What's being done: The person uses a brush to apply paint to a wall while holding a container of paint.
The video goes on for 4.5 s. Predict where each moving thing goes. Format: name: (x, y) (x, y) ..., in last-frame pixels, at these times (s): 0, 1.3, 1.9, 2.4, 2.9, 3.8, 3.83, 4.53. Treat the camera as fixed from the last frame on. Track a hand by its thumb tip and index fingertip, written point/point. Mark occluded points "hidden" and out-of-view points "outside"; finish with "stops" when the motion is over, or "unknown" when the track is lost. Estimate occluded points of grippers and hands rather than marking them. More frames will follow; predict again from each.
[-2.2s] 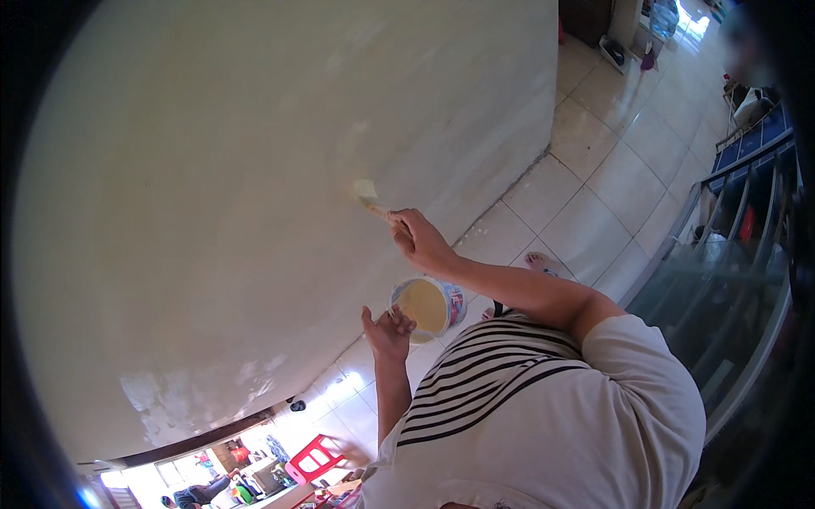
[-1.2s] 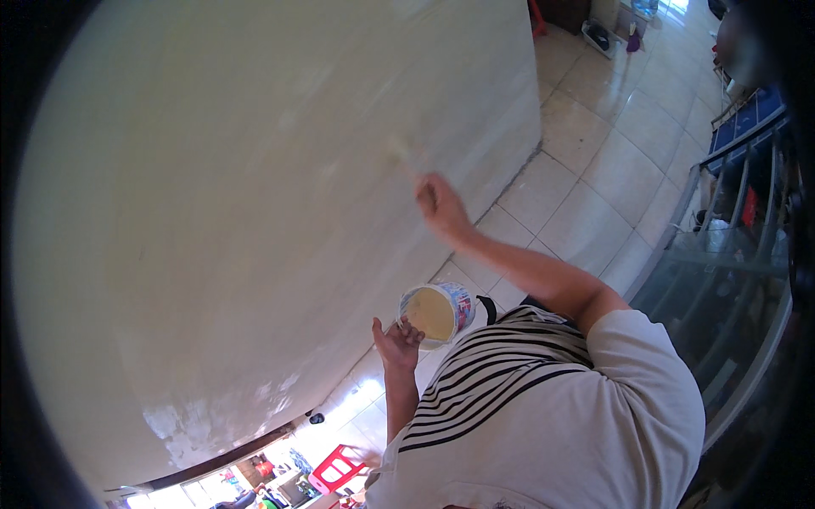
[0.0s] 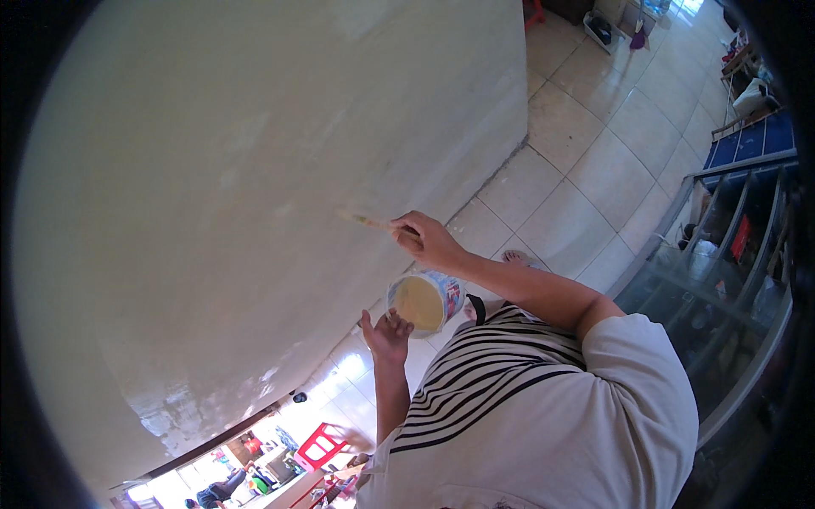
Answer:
wooden paintbrush with red tip: (368, 221) (441, 183) (456, 83) outside (483, 103) (514, 93) (514, 88) outside
small plastic paint bucket: (424, 302) (417, 313) (411, 314) (423, 301) (425, 304) (433, 302) (432, 301) (435, 295)
left hand: (363, 311)/(393, 311) (379, 312)/(401, 313) (371, 315)/(392, 317) (372, 304)/(396, 306) (374, 305)/(398, 307) (380, 303)/(403, 307) (380, 300)/(404, 304) (383, 296)/(407, 301)
right hand: (402, 228)/(399, 224) (468, 197)/(463, 180) (485, 88)/(480, 74) outside (508, 116)/(501, 100) (529, 104)/(526, 97) (530, 95)/(526, 89) (529, 10)/(527, 2)

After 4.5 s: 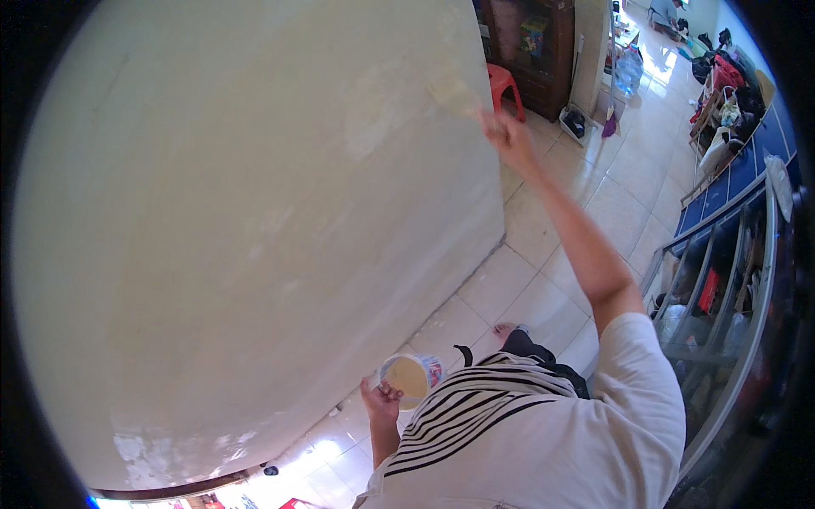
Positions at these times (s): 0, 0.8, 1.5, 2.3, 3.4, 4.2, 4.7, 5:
wooden paintbrush with red tip: (467, 103) outside (470, 197) (264, 181) (295, 251) (369, 305) (237, 270) (271, 268)
small plastic paint bucket: (409, 380) (408, 381) (406, 379) (397, 406) (379, 413) (368, 443) (373, 455) (368, 451)
left hand: (361, 380)/(383, 385) (364, 379)/(385, 385) (365, 382)/(384, 386) (365, 404)/(380, 409) (353, 409)/(366, 414) (337, 455)/(349, 456) (341, 463)/(354, 464) (340, 459)/(351, 463)
right hand: (480, 127)/(481, 117) outside (482, 210)/(485, 206) (284, 168)/(297, 183) (312, 250)/(314, 259) (379, 310)/(383, 322) (249, 274)/(253, 283) (292, 289)/(295, 294)

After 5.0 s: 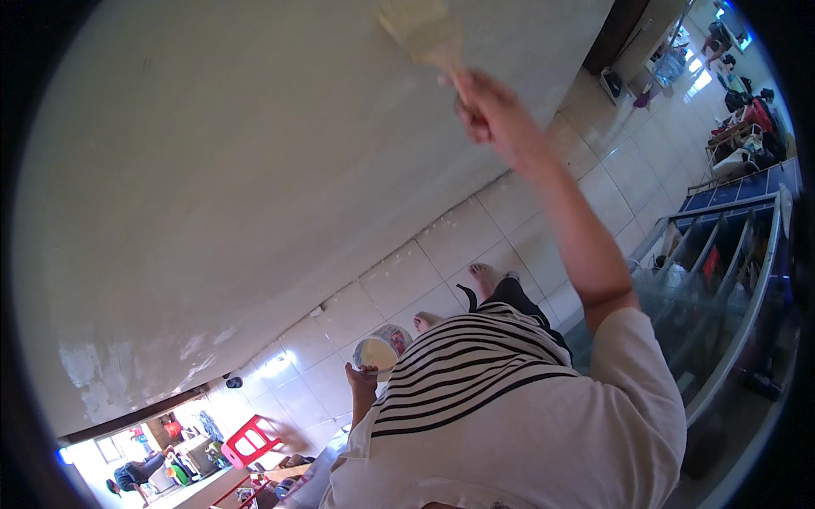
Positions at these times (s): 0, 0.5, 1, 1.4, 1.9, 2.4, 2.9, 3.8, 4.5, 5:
wooden paintbrush with red tip: (439, 48) (446, 145) outside (425, 140) (383, 121) (344, 63) (395, 190) (376, 198) (178, 131) (358, 223)
right hand: (471, 78)/(451, 94) (456, 161)/(460, 175) outside (445, 166)/(432, 174) (411, 124)/(408, 156) (384, 100)/(365, 116) (414, 204)/(409, 217) (395, 220)/(390, 231) (211, 180)/(226, 196) (365, 240)/(365, 254)

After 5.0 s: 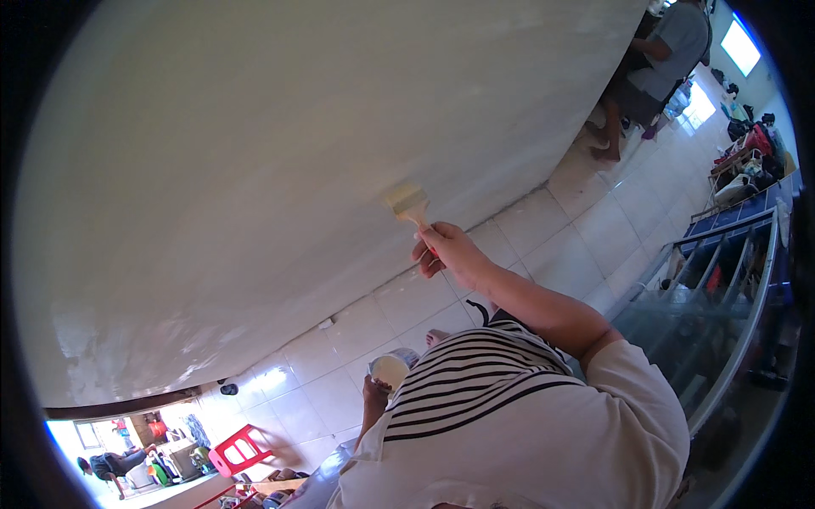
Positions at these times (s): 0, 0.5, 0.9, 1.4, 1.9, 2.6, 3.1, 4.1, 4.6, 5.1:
wooden paintbrush with red tip: (414, 211) (331, 116) (428, 228) (445, 249) (414, 276) (401, 273) (403, 269) (426, 263) (433, 261) (443, 267)
small plastic paint bucket: (393, 370) (391, 369) (393, 364) (390, 333) (402, 299) (403, 302) (398, 303) (402, 293) (407, 291) (420, 281)
left hand: (366, 375)/(380, 376) (367, 373)/(380, 377) (366, 367)/(375, 374) (360, 330)/(373, 339) (354, 292)/(387, 294) (351, 273)/(395, 279) (341, 274)/(386, 278) (342, 277)/(383, 279) (347, 275)/(388, 277) (354, 267)/(394, 271)
right hand: (420, 226)/(417, 242) (376, 173)/(355, 187) (456, 251)/(449, 252) (470, 255)/(469, 252) (423, 265)/(428, 261) (402, 276)/(413, 273) (402, 270)/(412, 266) (455, 237)/(450, 245) (467, 242)/(461, 248) (478, 258)/(473, 260)

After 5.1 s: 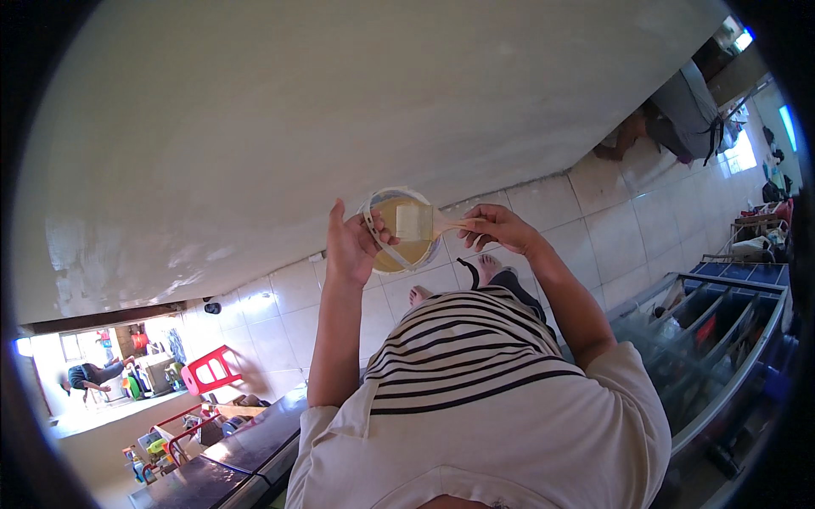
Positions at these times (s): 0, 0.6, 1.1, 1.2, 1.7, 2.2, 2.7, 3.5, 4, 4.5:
wooden paintbrush with red tip: (433, 223) (465, 168) (543, 116) (569, 113) (480, 123) (496, 115) (610, 91) (591, 104) (613, 91) (598, 112)
small plastic paint bucket: (402, 230) (411, 225) (404, 231) (403, 232) (400, 236) (394, 239) stops
left hand: (338, 201)/(378, 214) (347, 199)/(381, 212) (343, 207)/(375, 219) (342, 209)/(373, 221) (340, 215)/(370, 226) (338, 222)/(366, 232) (335, 223)/(363, 235) (337, 224)/(366, 234) (336, 229)/(363, 240) (335, 237)/(361, 245)
right hand: (471, 223)/(467, 224) (492, 185)/(489, 176) (561, 138)/(563, 134) (579, 136)/(580, 134) (488, 158)/(492, 154) (521, 135)/(521, 134) (607, 111)/(607, 112) (606, 122)/(604, 119) (610, 107)/(610, 108) (592, 130)/(594, 134)

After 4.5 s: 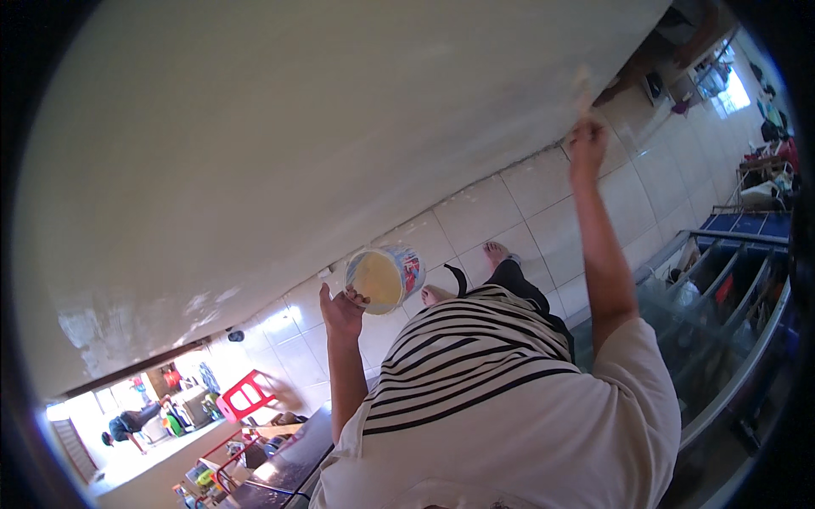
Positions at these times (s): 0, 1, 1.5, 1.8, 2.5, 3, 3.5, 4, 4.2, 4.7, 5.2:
wooden paintbrush with red tip: (582, 97) (340, 200) (438, 134) (273, 274) (396, 169) (243, 281) (399, 178) (233, 293) (252, 260) (345, 184) (242, 302)
small plastic paint bucket: (385, 277) (341, 337) (335, 341) (326, 341) (295, 342) (296, 326) (290, 332) (289, 337) (291, 337) (287, 334) (271, 333)
left hand: (323, 285)/(349, 288) (303, 344)/(319, 345) (298, 349)/(313, 349) (286, 349)/(301, 351) (256, 346)/(271, 348) (256, 327)/(271, 333) (259, 328)/(271, 335) (256, 336)/(268, 342) (258, 336)/(270, 342) (255, 329)/(267, 337) (238, 325)/(255, 332)
right hand: (578, 120)/(580, 123) (369, 213)/(373, 204) (431, 173)/(439, 162) (293, 289)/(292, 275) (385, 208)/(397, 193) (263, 298)/(263, 287) (388, 201)/(397, 192) (249, 313)/(249, 301) (277, 277)/(279, 267) (348, 220)/(357, 212) (259, 317)/(260, 306)

